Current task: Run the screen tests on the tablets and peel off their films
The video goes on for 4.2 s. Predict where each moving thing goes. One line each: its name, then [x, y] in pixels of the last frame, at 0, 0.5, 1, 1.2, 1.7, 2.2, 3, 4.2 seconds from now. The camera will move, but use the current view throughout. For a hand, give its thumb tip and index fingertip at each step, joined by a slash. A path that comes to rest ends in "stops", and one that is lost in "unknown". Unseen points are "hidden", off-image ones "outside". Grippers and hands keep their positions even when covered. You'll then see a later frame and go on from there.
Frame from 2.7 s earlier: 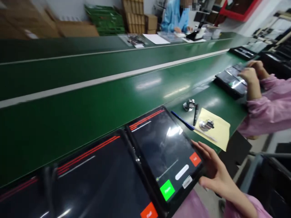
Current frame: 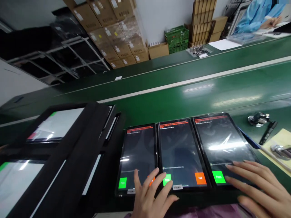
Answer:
left hand: [177, 191]/[172, 183] [122, 197]/[121, 184] [126, 139]/[128, 133] [141, 136]/[142, 131] [146, 136]/[149, 130] [125, 134]/[132, 133] [128, 136]/[133, 133] [153, 147]/[151, 137]

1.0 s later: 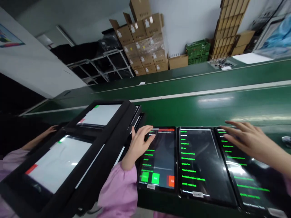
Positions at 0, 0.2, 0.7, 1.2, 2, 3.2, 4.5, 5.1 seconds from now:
black tray of three tablets: [202, 163] [202, 163] [202, 163] [202, 163] [202, 163] [199, 162] hidden [190, 108]
left hand: [150, 137]/[151, 132] [164, 137]/[163, 132] [169, 136]/[171, 132] [148, 132]/[153, 133] [149, 135]/[153, 133] [172, 149]/[170, 140] unknown
right hand: [229, 139]/[219, 132] [229, 146]/[221, 142] [229, 135]/[222, 134] [220, 131]/[217, 135] [191, 138]/[187, 136] [260, 137]/[256, 128] unknown

